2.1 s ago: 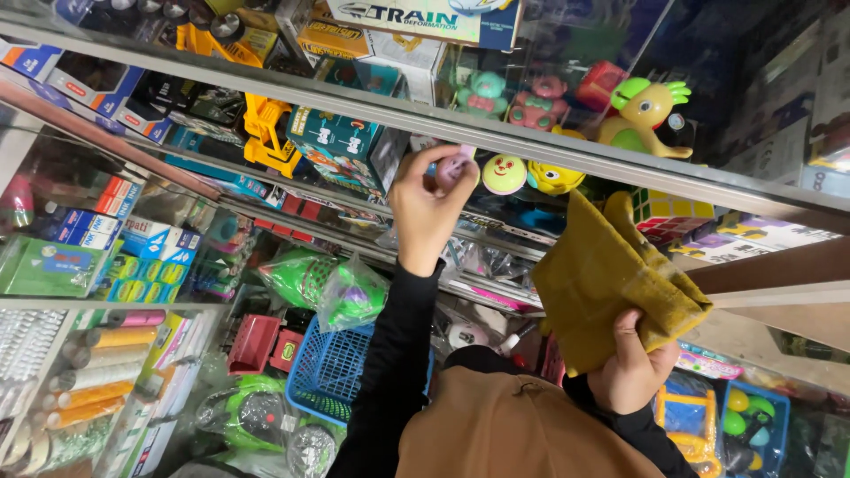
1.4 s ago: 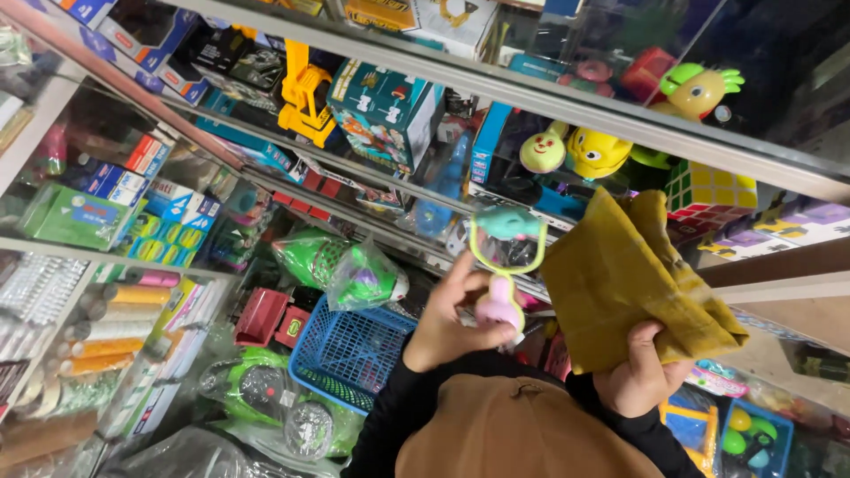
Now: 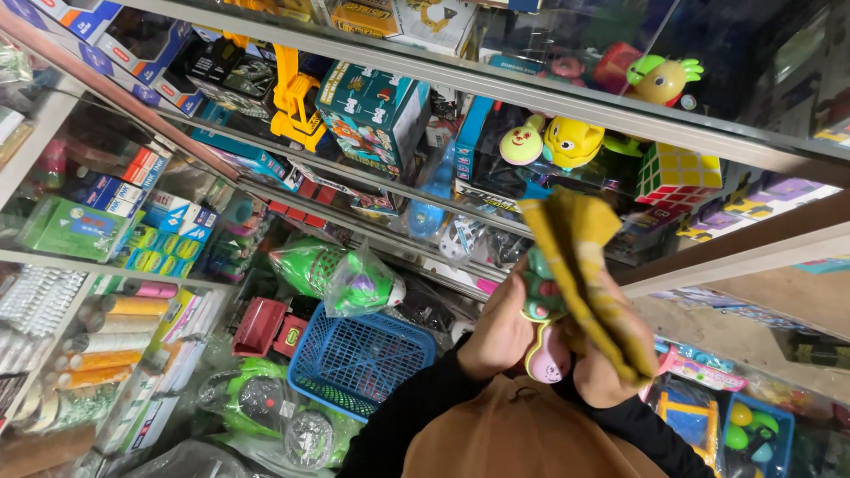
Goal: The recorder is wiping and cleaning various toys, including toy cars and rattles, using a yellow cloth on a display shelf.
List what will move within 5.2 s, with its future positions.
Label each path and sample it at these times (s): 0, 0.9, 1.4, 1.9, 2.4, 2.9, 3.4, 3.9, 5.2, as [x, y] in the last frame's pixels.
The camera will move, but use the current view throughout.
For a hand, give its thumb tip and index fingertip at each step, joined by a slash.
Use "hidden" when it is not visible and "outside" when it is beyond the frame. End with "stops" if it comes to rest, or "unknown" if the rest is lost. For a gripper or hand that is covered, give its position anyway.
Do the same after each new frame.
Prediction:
yellow checked cloth: [588, 276] [564, 292] [574, 300] [561, 293] [566, 280] [624, 276] [601, 290] [567, 277] [563, 290]
teal bear rattle with pink handle: [543, 316] [502, 366] [515, 315] [517, 362] [521, 342] [526, 316] [528, 314] [525, 378] hidden
left hand: [510, 277]/[548, 249] [506, 265]/[549, 256] [487, 241]/[537, 234] [522, 270]/[556, 250] [509, 274]/[547, 254] [492, 234]/[554, 253] [514, 243]/[554, 249] [555, 332]/[559, 282] [536, 296]/[550, 252]
right hand: [599, 330]/[605, 300] [563, 344]/[545, 320] [583, 342]/[593, 308] [571, 339]/[569, 314] [562, 327]/[540, 302] [606, 340]/[626, 294] [593, 335]/[621, 302] [555, 334]/[561, 294] [564, 347]/[543, 317]

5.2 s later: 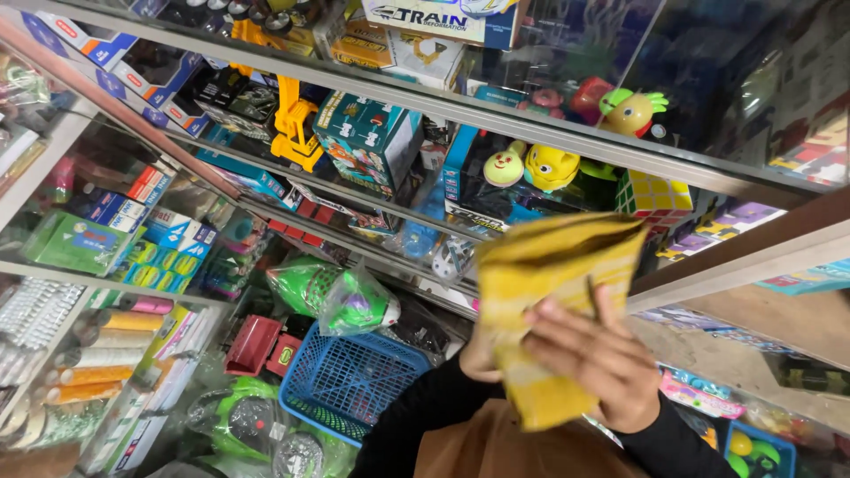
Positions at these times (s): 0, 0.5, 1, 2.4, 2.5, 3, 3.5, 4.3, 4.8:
yellow checked cloth: [555, 308] [553, 329] [600, 309] [557, 324] [555, 324] [581, 321] [560, 334] [579, 329] [619, 307]
teal bear rattle with pink handle: hidden [495, 391] [527, 329] [515, 241] [531, 231] [504, 274] [518, 246] [514, 265] [522, 258]
left hand: [530, 316]/[543, 274] [509, 265]/[546, 262] [508, 250]/[551, 258] [498, 209]/[541, 197] [502, 216]/[539, 201] [474, 200]/[517, 175] [492, 205]/[533, 193] [483, 203]/[521, 189] [475, 199]/[544, 181]
right hand: [558, 364]/[537, 334] [560, 380]/[539, 355] [603, 349]/[627, 319] [587, 373]/[557, 349] [572, 371]/[543, 352] [609, 359]/[583, 337] [579, 380]/[562, 348] [595, 373]/[590, 343] [646, 333]/[651, 327]

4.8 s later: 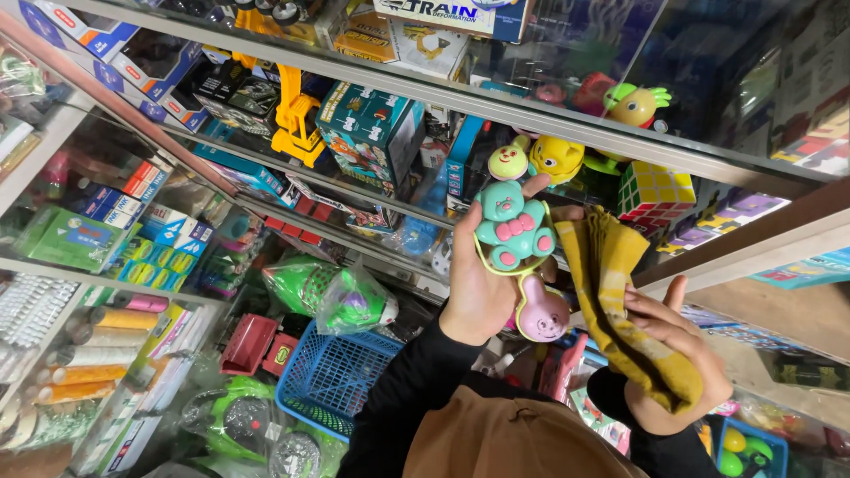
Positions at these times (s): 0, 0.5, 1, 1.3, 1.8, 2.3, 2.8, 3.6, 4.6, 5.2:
yellow checked cloth: [619, 308] [570, 321] [589, 309] [563, 323] [572, 342] [617, 314] [562, 296] [583, 273] [571, 305] [580, 299]
teal bear rattle with pink handle: [522, 259] [520, 267] [526, 272] [528, 230] [504, 256] [524, 282] [532, 322] [543, 380] hidden [512, 329]
left hand: [475, 199]/[544, 181] [480, 202]/[545, 217] [495, 211]/[551, 203] [504, 208]/[564, 203] [466, 188]/[530, 182] [487, 218]/[550, 212] [519, 275]/[551, 267] [533, 260]/[562, 255] [525, 269]/[551, 268] [522, 241]/[576, 249]
right hand: [646, 334]/[651, 328] [557, 373]/[564, 329] [586, 364]/[594, 323] [580, 371]/[547, 344] [578, 395]/[560, 373] [611, 366]/[629, 337] [561, 354]/[524, 326] [579, 350]/[568, 294] [564, 365]/[535, 334] [600, 348]/[559, 326]

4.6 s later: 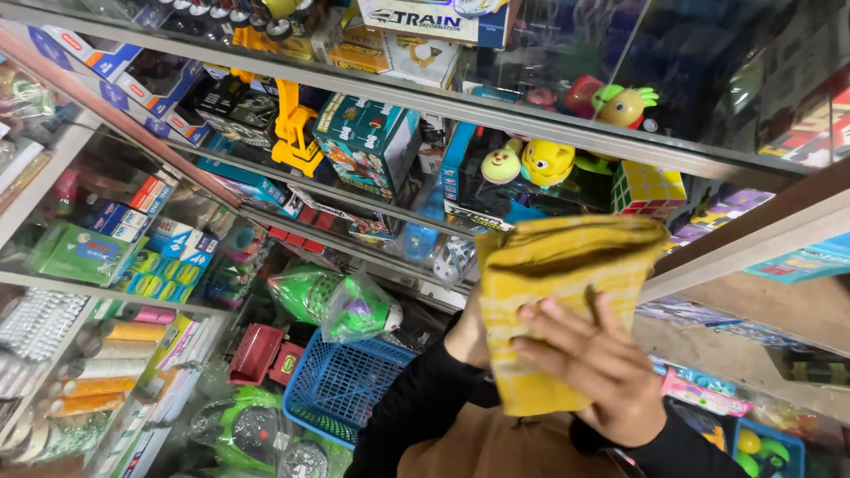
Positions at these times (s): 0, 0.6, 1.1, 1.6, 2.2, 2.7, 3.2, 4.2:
yellow checked cloth: [560, 308] [569, 302] [568, 313] [629, 297] [592, 282] [605, 276] [549, 283] [547, 324]
teal bear rattle with pink handle: hidden [504, 334] [501, 381] [528, 316] [546, 299] [520, 306] [512, 388] hidden
left hand: [516, 274]/[542, 272] [512, 247]/[564, 253] [512, 259]/[555, 256] [517, 250]/[554, 251] [554, 271]/[552, 227] [501, 260]/[536, 243] [524, 303]/[548, 284] [479, 277]/[530, 264]
right hand: [556, 368]/[525, 338] [591, 350]/[549, 330] [587, 365]/[542, 346] [628, 325]/[639, 316] [592, 334]/[596, 299] [614, 341]/[612, 302] [552, 345]/[522, 314] [556, 374]/[528, 350]

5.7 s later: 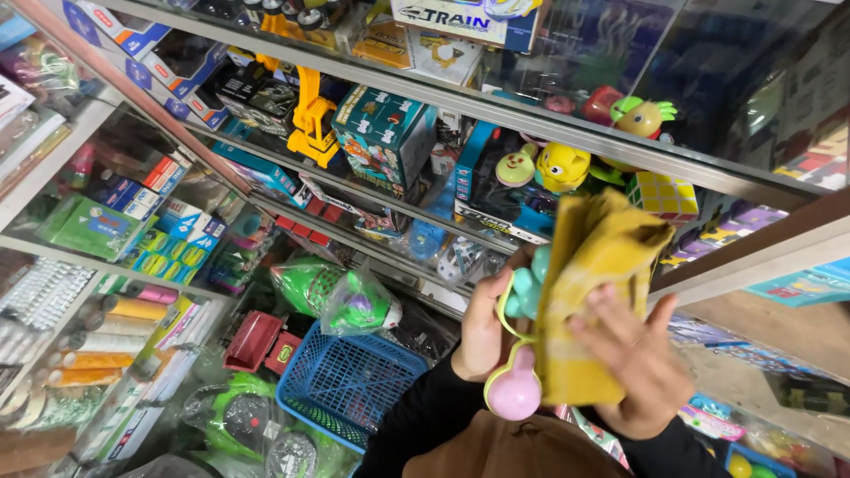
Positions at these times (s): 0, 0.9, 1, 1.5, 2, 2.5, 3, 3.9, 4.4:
yellow checked cloth: [595, 295] [575, 307] [581, 302] [585, 292] [587, 270] [583, 289] [566, 315] [554, 339] [558, 340]
teal bear rattle with pink handle: [519, 333] [500, 326] [515, 325] [524, 400] [534, 356] [531, 405] [542, 225] [521, 240] [494, 278]
left hand: [502, 270]/[550, 246] [488, 253]/[537, 232] [492, 265]/[537, 243] [525, 295]/[554, 262] [524, 294]/[562, 268] [509, 280]/[546, 260] [500, 244]/[557, 204] [481, 242]/[526, 196] [442, 231]/[486, 184]
right hand: [561, 366]/[584, 317] [592, 354]/[554, 337] [582, 356]/[573, 321] [603, 341]/[557, 314] [609, 316]/[603, 275] [566, 345]/[534, 326] [559, 373]/[527, 344] [552, 396]/[533, 372] [566, 385]/[556, 346]

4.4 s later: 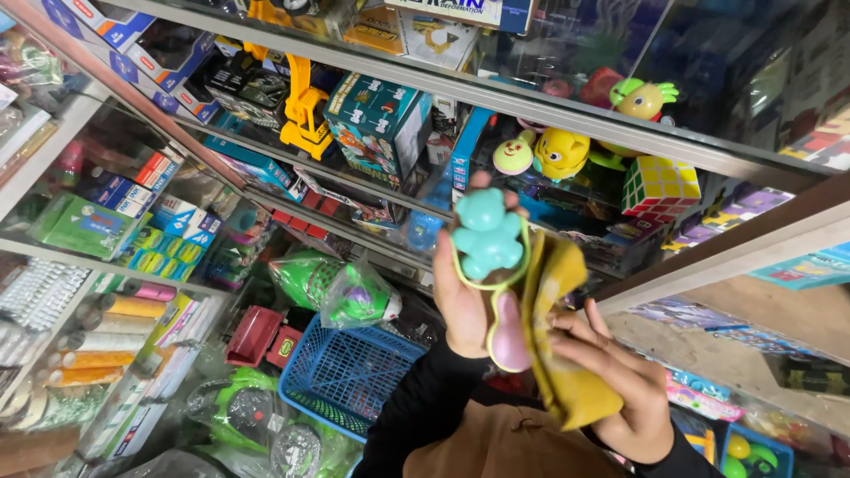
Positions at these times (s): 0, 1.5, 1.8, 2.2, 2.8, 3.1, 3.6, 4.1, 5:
yellow checked cloth: [560, 335] [591, 263] [555, 309] [558, 313] [548, 321] [555, 333] [573, 287] [569, 283] [569, 308]
teal bear rattle with pink handle: [495, 274] [528, 385] [493, 285] [504, 282] [496, 254] [492, 241] [518, 263] [540, 264] [467, 256]
left hand: [441, 226]/[487, 177] [523, 292]/[550, 270] [481, 241]/[535, 205] [484, 249]/[539, 211] [497, 239]/[543, 223] [463, 228]/[494, 195] [536, 271]/[524, 230] [505, 270]/[545, 231] [398, 210]/[448, 164]
right hand: [569, 380]/[558, 341] [564, 334]/[556, 286] [551, 374]/[528, 344] [565, 359]/[534, 345] [551, 395]/[503, 363] [554, 404]/[545, 371] [577, 334]/[568, 309] [558, 336]/[534, 316] [602, 363]/[575, 338]

